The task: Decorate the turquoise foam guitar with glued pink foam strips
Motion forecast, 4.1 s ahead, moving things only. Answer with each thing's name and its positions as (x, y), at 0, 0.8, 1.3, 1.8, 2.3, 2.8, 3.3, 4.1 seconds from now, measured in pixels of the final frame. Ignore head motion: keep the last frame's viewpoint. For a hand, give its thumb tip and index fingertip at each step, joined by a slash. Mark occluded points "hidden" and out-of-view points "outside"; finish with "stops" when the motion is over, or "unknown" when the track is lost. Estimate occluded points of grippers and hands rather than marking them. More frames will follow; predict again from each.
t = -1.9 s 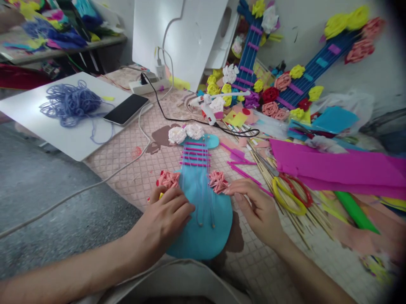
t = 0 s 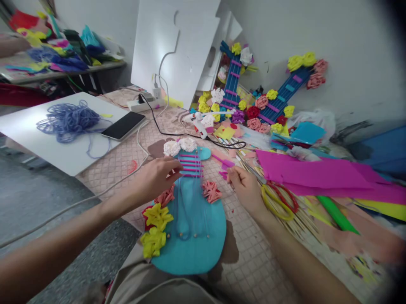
purple yarn strand: (181, 201) (191, 198) (190, 193) (192, 194) (193, 192) (202, 228) (216, 218) (210, 70)
left hand: (182, 174)/(184, 175) (182, 170)/(183, 173) (184, 162)/(186, 163) (188, 165)/(190, 162) (189, 176)/(191, 172) (204, 234)/(209, 228) (189, 231)/(196, 219) (192, 96)/(193, 92)
right hand: (229, 169)/(230, 183) (230, 177)/(228, 177) (233, 185)/(229, 187) (240, 193)/(241, 201) (243, 196)/(237, 199) (205, 263)/(195, 229) (247, 221)/(237, 222) (245, 33)/(240, 44)

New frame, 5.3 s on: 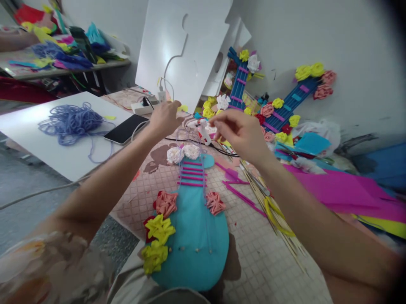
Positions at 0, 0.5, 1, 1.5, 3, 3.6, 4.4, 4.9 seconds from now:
purple yarn strand: (193, 121) (199, 153) (199, 153) (199, 153) (197, 141) (188, 142) stops
left hand: (182, 121)/(181, 109) (168, 192)/(168, 190) (179, 207)/(180, 202) (188, 215)/(190, 211) (174, 181)/(174, 180) (177, 191)/(181, 192) (173, 187)/(180, 182) (169, 184)/(177, 181)
right hand: (215, 125)/(209, 126) (235, 211)/(228, 209) (226, 237)/(218, 235) (217, 248)/(212, 248) (218, 137)/(210, 136) (229, 173)/(220, 173) (233, 200)/(228, 192) (221, 209)/(215, 191)

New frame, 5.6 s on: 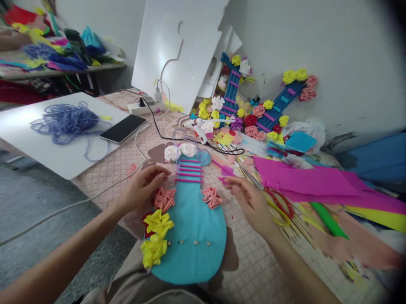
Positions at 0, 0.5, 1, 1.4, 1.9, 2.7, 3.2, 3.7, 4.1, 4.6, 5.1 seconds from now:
white hot glue gun: (199, 130) (199, 130) (199, 130) (199, 130) (199, 130) (199, 130) (199, 130) (202, 125) (210, 107) (249, 137) (233, 157)
short pink foam strip: (227, 178) (227, 178) (227, 178) (227, 178) (231, 177) (209, 165) (196, 154) (196, 146) (193, 140) stops
turquoise foam guitar: (190, 223) (189, 222) (187, 214) stops
left hand: (166, 175)/(170, 174) (174, 173)/(172, 171) (171, 166)/(170, 166) (186, 148)/(185, 147) (202, 143)/(203, 144) (216, 162)/(209, 171) (206, 152)/(200, 155) (205, 145)/(199, 150) (202, 140)/(198, 144) (198, 139)/(197, 140) (197, 140)/(198, 141)
right hand: (232, 189)/(225, 181) (223, 211)/(220, 196) (242, 201)/(237, 198) (263, 178)/(260, 180) (243, 179)/(237, 177) (227, 165)/(217, 166) (212, 151)/(205, 149) (197, 134)/(200, 132) (205, 116)/(207, 120) (236, 147)/(234, 150) (224, 165)/(223, 156)

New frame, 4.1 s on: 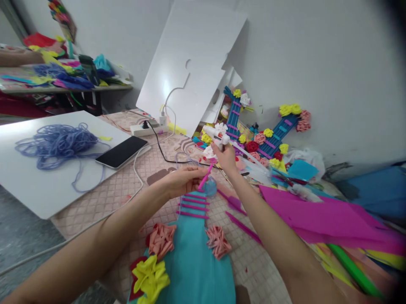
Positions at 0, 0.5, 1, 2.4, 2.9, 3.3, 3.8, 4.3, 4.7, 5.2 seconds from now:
white hot glue gun: (217, 135) (262, 171) (245, 192) (248, 187) (240, 194) (236, 195) (236, 196) (241, 189) (245, 184) (250, 181)
right hand: (212, 144)/(212, 146) (248, 181)/(245, 183) (236, 202)/(233, 189) (238, 198)/(235, 185) (235, 202)/(232, 198) (233, 204)/(229, 194) (232, 204)/(231, 198) (236, 197)/(233, 189) (238, 193)/(234, 183) (242, 189)/(237, 186)

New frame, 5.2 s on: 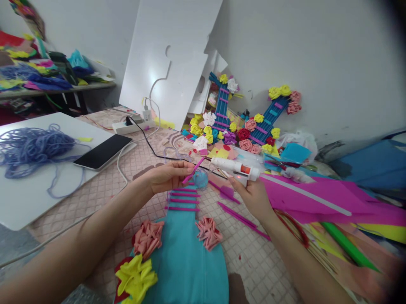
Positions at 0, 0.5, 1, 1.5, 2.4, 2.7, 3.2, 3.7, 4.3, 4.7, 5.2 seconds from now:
white hot glue gun: (236, 168) (233, 172) (217, 147) (197, 143) (198, 148) stops
short pink foam strip: (194, 170) (193, 169) (180, 150) (194, 209) (194, 202) (193, 201) (192, 196) (193, 198) (193, 212) (190, 216) (188, 222)
left hand: (196, 172)/(193, 169) (196, 171)/(194, 168) (182, 157)/(178, 151) (185, 211)/(191, 208) (188, 211)/(188, 204) (186, 209)/(187, 203) (184, 204)/(186, 198) (184, 205)/(187, 199) (184, 209)/(189, 210) (181, 210)/(185, 213) (181, 216)/(186, 219)
right hand: (230, 178)/(226, 176) (227, 181)/(222, 178) (217, 156)/(215, 162) (195, 149)/(196, 148) (220, 174)/(219, 163) (234, 214)/(228, 205) (168, 267)/(169, 267) (158, 268)/(161, 269) (154, 278)/(156, 278) stops

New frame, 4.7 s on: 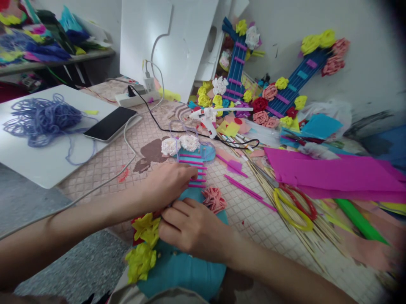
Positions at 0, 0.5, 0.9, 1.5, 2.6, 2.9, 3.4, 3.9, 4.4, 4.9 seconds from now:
short pink foam strip: (196, 186) (194, 190) (193, 192) (188, 190) stops
left hand: (187, 179)/(191, 182) (187, 184)/(192, 187) (187, 186)/(194, 188) (176, 174)/(182, 176) (175, 193)/(171, 198) (171, 187)/(176, 186) (164, 167)/(166, 170) (164, 168)/(166, 170) (162, 167)/(165, 170) (158, 164)/(165, 172)
right hand: (162, 231)/(164, 231) (161, 232)/(164, 232) (169, 228)/(166, 227) (208, 199)/(201, 191) (193, 213)/(191, 191) (206, 189)/(199, 176) (208, 162)/(194, 158) (208, 168)/(193, 167) (207, 175)/(191, 173) (202, 180)/(189, 182)

